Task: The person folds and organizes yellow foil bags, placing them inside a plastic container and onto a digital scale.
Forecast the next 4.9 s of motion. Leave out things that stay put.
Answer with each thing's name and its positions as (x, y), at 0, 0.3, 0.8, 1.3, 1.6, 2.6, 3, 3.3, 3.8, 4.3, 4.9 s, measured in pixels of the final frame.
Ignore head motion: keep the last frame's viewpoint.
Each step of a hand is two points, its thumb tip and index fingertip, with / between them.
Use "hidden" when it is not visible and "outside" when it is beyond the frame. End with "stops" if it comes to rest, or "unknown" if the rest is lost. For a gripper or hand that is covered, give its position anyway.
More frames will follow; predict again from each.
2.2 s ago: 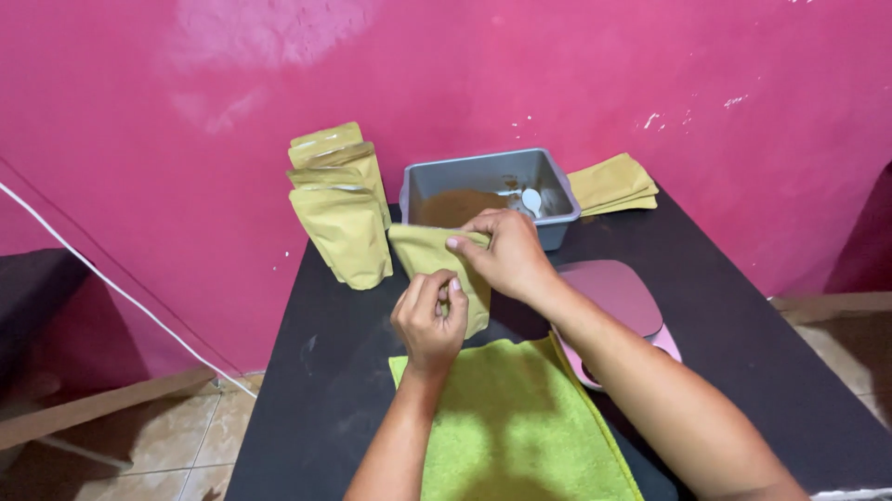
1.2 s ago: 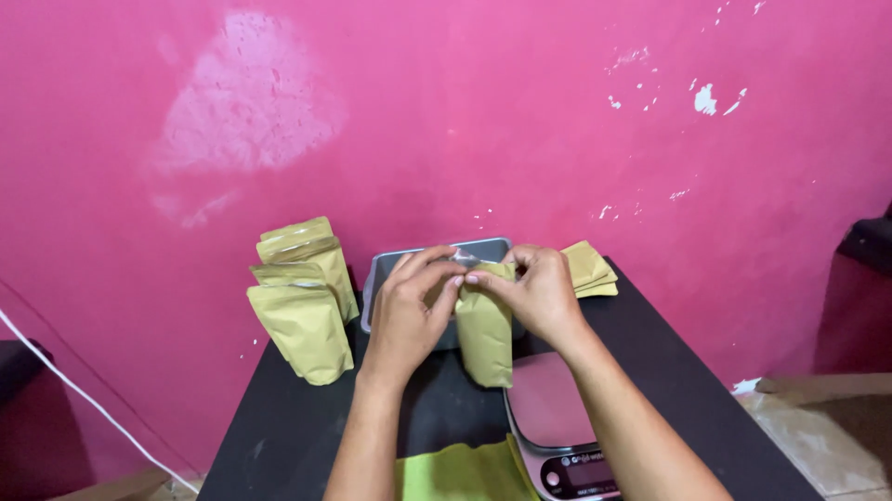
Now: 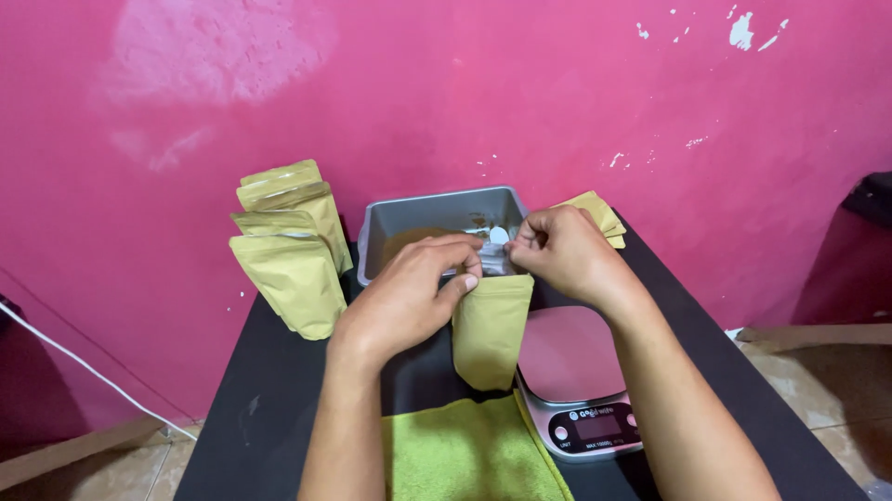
yellow foil pouch: (491, 324) (485, 317) (427, 272) (430, 249) (445, 237) (450, 248) (437, 256) (444, 240) (456, 238) (438, 219) (431, 201)
left hand: (470, 277)/(464, 285) (455, 264)/(457, 264) (370, 200)/(376, 195) (344, 206)/(348, 199) (359, 199)/(375, 200) (393, 198)/(400, 208) (392, 210)/(386, 205) (378, 200)/(379, 195) (376, 202)/(370, 191) (413, 238)/(422, 221) (409, 224)/(405, 209)
right hand: (514, 259)/(525, 263) (497, 228)/(506, 233) (457, 351)/(408, 277) (477, 303)/(458, 282) (479, 303)/(481, 252) (499, 311)/(494, 253) (473, 321)/(476, 259) (488, 303)/(485, 241) (483, 250)/(503, 216) (436, 217)/(457, 175) (417, 209)/(455, 164)

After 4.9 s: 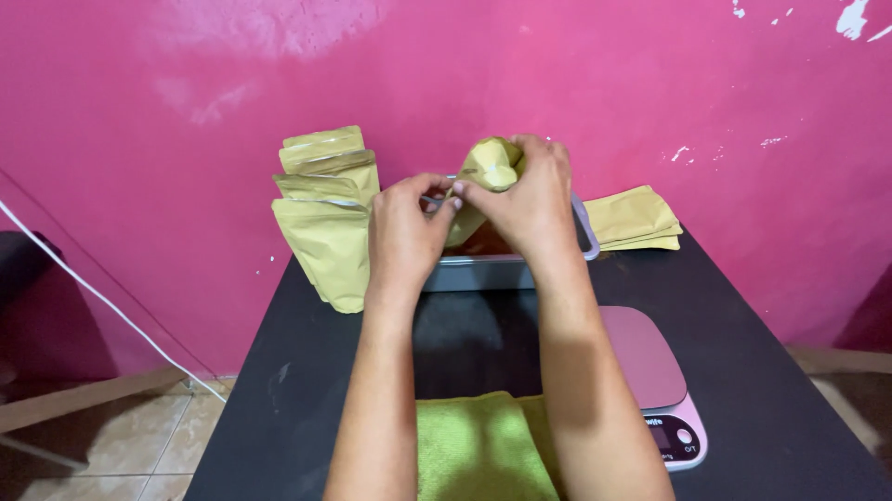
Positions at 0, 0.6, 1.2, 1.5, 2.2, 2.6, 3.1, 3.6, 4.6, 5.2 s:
yellow foil pouch: (481, 184) (473, 200) (468, 207) (466, 206) (469, 206) (474, 204) (470, 201) (465, 200) (473, 212) (473, 218)
left hand: (456, 207)/(453, 191) (435, 195)/(443, 185) (425, 195)/(429, 184) (422, 195)/(429, 186) (423, 188)/(427, 181) (424, 195)/(432, 188) (422, 191)/(427, 181) (418, 188)/(424, 177) (417, 188)/(422, 181) (431, 188)/(439, 184)
right hand: (465, 191)/(510, 145) (501, 207)/(508, 147) (516, 194)/(509, 181) (517, 190)/(510, 178) (519, 185)/(512, 175) (522, 180)/(514, 172) (516, 179)/(512, 171) (516, 181)/(510, 171) (536, 188)/(533, 178) (497, 214)/(496, 186)

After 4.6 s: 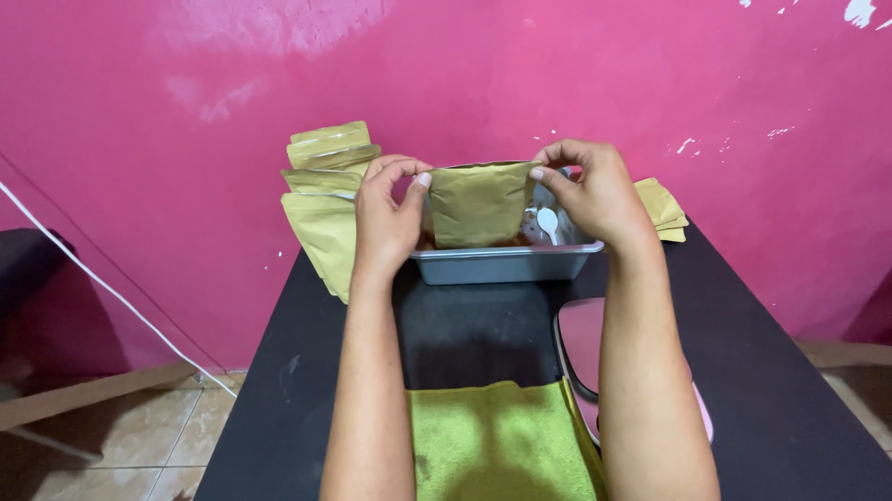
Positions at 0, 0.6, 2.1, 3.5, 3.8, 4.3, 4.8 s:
yellow foil pouch: (479, 203) (481, 209) (491, 189) (635, 204) (632, 198) (669, 201) (669, 201)
yellow foil pouch: (322, 242) (322, 242) (322, 242) (322, 242) (322, 242) (357, 254) (356, 252)
left hand: (424, 179)/(430, 172) (438, 179)/(446, 175) (449, 172)/(434, 148) (478, 202)/(453, 157) (439, 184)/(415, 150) (351, 207)/(347, 189) (343, 222)/(335, 193)
right hand: (541, 179)/(537, 169) (503, 204)/(502, 177) (513, 199)/(513, 191) (648, 215)/(663, 218) (651, 210)/(668, 213) (691, 136)/(711, 122) (635, 127)/(645, 109)

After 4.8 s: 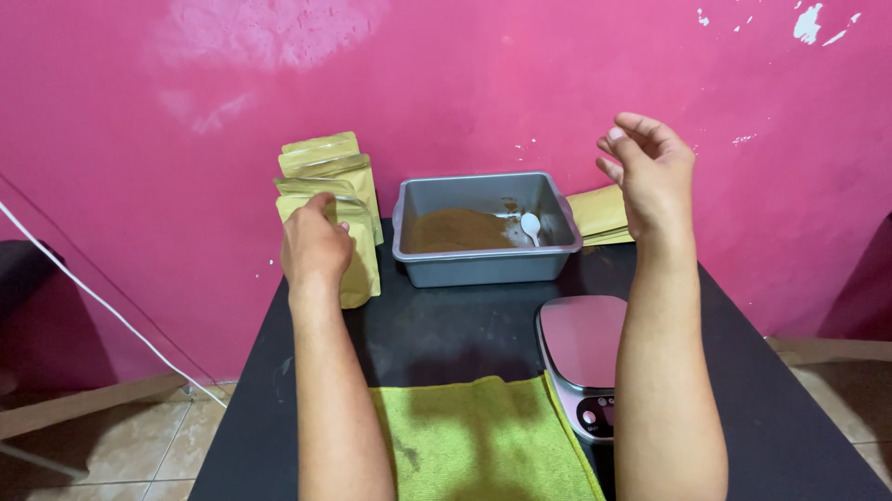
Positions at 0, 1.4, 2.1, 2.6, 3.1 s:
yellow foil pouch: (354, 256) (355, 255) (503, 267) (481, 292) (502, 308)
left hand: (341, 228)/(333, 200) (339, 211)/(337, 211) (481, 198)/(479, 192) (488, 206)/(488, 198) (487, 216)/(498, 221)
right hand: (614, 135)/(623, 119) (546, 174)/(549, 151) (515, 191)/(489, 171) (503, 205)/(498, 202) (520, 209)/(516, 212)

